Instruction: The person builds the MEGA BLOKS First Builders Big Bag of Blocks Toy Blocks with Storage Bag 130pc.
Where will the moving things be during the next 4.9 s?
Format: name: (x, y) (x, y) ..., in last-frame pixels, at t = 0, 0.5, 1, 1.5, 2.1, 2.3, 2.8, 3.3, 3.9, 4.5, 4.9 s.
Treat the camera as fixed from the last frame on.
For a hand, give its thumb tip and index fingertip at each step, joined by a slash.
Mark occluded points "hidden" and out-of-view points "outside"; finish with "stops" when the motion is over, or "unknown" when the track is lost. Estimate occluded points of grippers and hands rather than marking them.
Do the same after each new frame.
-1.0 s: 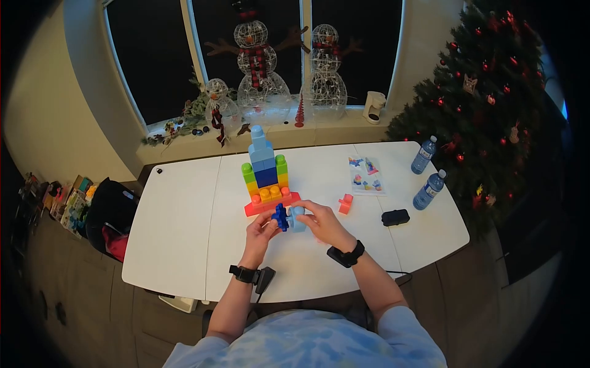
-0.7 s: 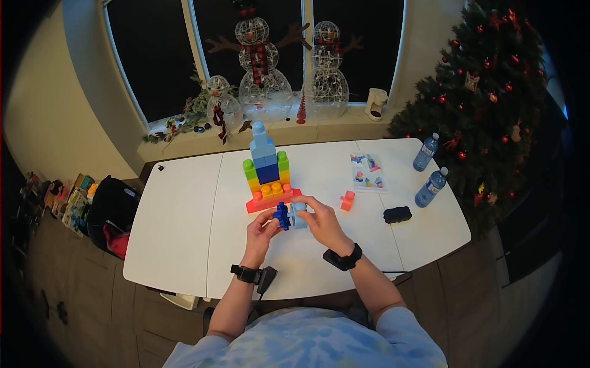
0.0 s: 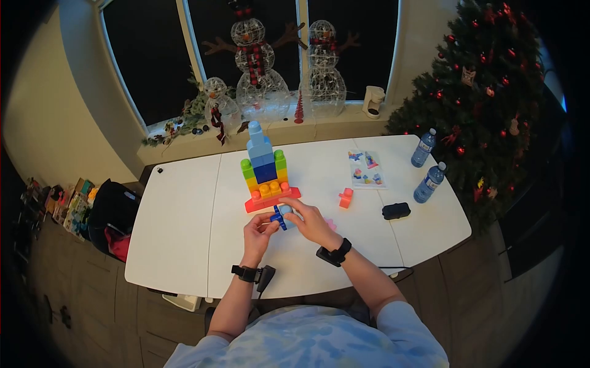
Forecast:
dark blue gear piece: (278, 218) (272, 222) (273, 220) (273, 220) (273, 220) (273, 220) (273, 220) (268, 220) (259, 193) stops
small light blue block: (287, 216) (282, 220) (283, 214) (283, 214) (283, 214) (283, 214) (283, 214) (279, 213) (268, 184) stops
pink gear piece: (330, 224) (330, 224) (331, 229) (313, 210) (307, 214) (309, 216) (320, 229) (322, 226) (320, 226) (314, 213) (284, 188)
small coral red block: (346, 198) (346, 198) (349, 198) (332, 204) (319, 209) (319, 211) (330, 224) (332, 222) (331, 219) (320, 204) (283, 179)
left hand: (276, 219)/(272, 212) (272, 225)/(263, 221) (331, 233)/(333, 224) (305, 208)/(307, 200) (303, 211)/(304, 204) (305, 216)/(305, 207) (278, 228)/(287, 201) (269, 230)/(272, 203) (265, 197)/(252, 175) (266, 203)/(257, 179) (266, 209)/(257, 179)
right hand: (286, 214)/(282, 198) (343, 200)/(351, 180) (344, 204)/(351, 188) (328, 211)/(334, 191) (314, 221)/(319, 198) (312, 223)/(316, 201) (322, 234)/(323, 215) (322, 230)/(325, 211) (324, 230)/(331, 211) (322, 211)/(324, 196) (289, 183)/(285, 169)

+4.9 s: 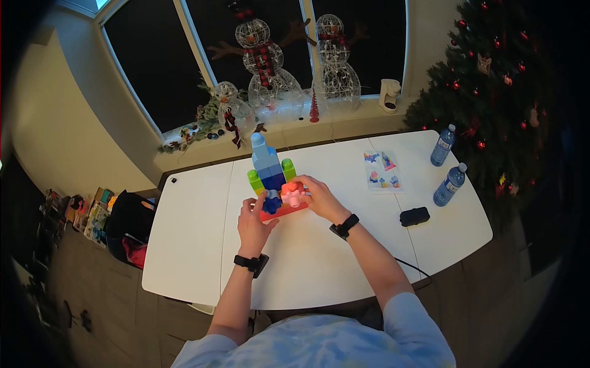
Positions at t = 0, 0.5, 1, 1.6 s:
left hand: (276, 220)/(265, 191) (276, 221)/(266, 191) (277, 219)/(266, 190) (253, 228)/(232, 202)
right hand: (298, 194)/(294, 179) (290, 195)/(285, 182) (296, 190)/(287, 183) (352, 195)/(354, 193)

